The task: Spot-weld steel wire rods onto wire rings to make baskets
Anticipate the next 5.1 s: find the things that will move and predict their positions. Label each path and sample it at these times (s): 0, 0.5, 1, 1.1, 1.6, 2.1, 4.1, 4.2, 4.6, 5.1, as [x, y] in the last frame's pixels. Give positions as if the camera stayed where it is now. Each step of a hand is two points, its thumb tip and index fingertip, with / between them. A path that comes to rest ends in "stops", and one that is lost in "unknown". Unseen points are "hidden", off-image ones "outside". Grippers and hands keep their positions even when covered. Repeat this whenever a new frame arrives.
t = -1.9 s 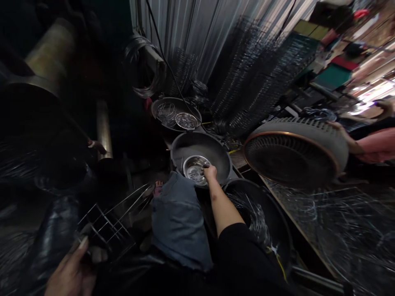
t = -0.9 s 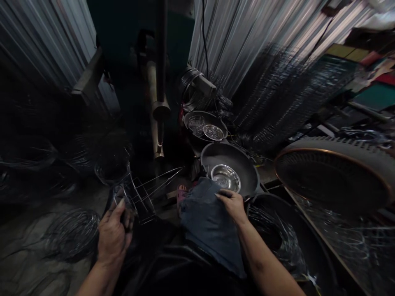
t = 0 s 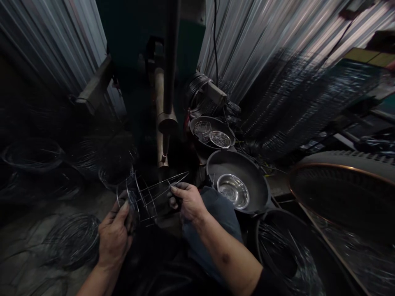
wire basket frame: [139, 199] [136, 177] [137, 176] [137, 177] [133, 175] [140, 198] [150, 201] [146, 203] [137, 208] [135, 195]
left hand: [130, 202]/[126, 195] [129, 176]/[127, 172] [132, 172]/[129, 170] [132, 172]/[129, 170] [128, 166]/[124, 165] [111, 205]/[123, 190] [149, 202]/[141, 195] [144, 203]/[138, 197] [132, 208]/[125, 199] unknown
right hand: [171, 187]/[172, 189] [165, 164]/[168, 166] [166, 161]/[169, 163] [166, 161]/[169, 163] [151, 186]/[153, 182] [161, 210]/[160, 209] [240, 208]/[242, 210] [239, 209]/[239, 211] [174, 194]/[174, 194] [168, 186]/[169, 189]

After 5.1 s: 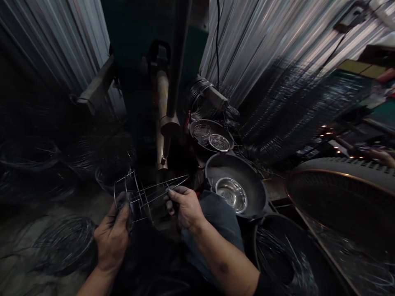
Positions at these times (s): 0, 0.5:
wire basket frame: [134, 198] [135, 182]
right hand: [168, 190]/[169, 192] [165, 170]/[167, 172]

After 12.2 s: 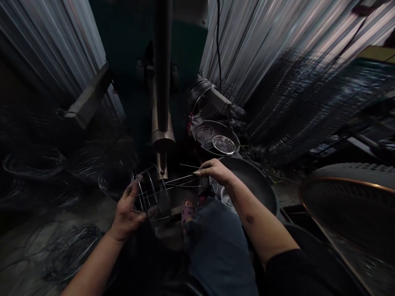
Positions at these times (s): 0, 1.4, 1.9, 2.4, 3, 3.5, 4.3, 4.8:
wire basket frame: [150, 194] [154, 185] [154, 185] [152, 183] [150, 182] [152, 180] [153, 180] [153, 183]
long bent steel wire rod: [182, 178] [181, 168] [182, 170] [189, 174] [178, 173] [178, 171] stops
left hand: [155, 204]/[141, 175] [156, 193]/[143, 165] [157, 192]/[144, 167] [155, 192]/[140, 166] [153, 190]/[139, 164] [155, 189]/[140, 163] [156, 187]/[143, 162] [158, 187]/[145, 163]
right hand: [194, 174]/[198, 176] [191, 163]/[196, 165] [190, 163]/[196, 166] [210, 171]/[208, 170] [185, 170]/[186, 170] [184, 168]/[185, 167] [184, 165]/[185, 164] [184, 163]/[185, 164]

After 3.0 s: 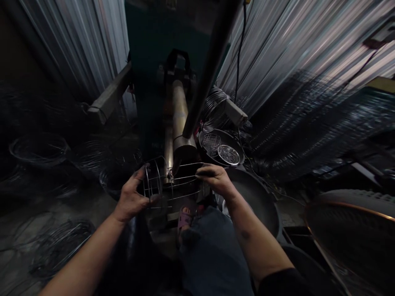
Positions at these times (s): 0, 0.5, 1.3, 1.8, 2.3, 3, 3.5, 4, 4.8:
wire basket frame: [158, 184] [160, 182] [161, 183] [161, 186] [149, 207] [141, 226] [143, 222] [157, 253] [163, 241]
long bent steel wire rod: [187, 178] [187, 177] [187, 175] [189, 174] [183, 195] [181, 204] [182, 205] hidden hidden
right hand: [195, 176]/[195, 176] [195, 174]/[195, 173] [194, 171]/[195, 170] [194, 169]/[195, 170] [203, 193]/[202, 186] [208, 198]/[199, 189] [204, 206]/[201, 195] [170, 248]/[170, 249] [185, 198]/[187, 195]

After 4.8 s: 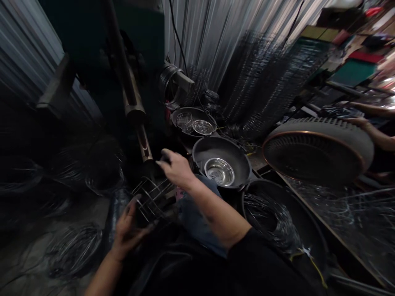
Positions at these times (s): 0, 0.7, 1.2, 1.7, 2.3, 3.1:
wire basket frame: [151, 200] [142, 187] [142, 181] [141, 170] [140, 166] [138, 163]
long bent steel wire rod: hidden [166, 159] [166, 157] [164, 147] [163, 143] [162, 142]
left hand: [152, 219]/[139, 195] [146, 204]/[127, 184] [147, 196]/[128, 177] [147, 186]/[128, 167] [146, 181]/[134, 163] [140, 177]/[142, 167]
right hand: [159, 164]/[160, 161] [158, 157]/[161, 160] [158, 154]/[162, 156] [154, 143]/[159, 148] [154, 139]/[157, 144] [154, 137]/[157, 140]

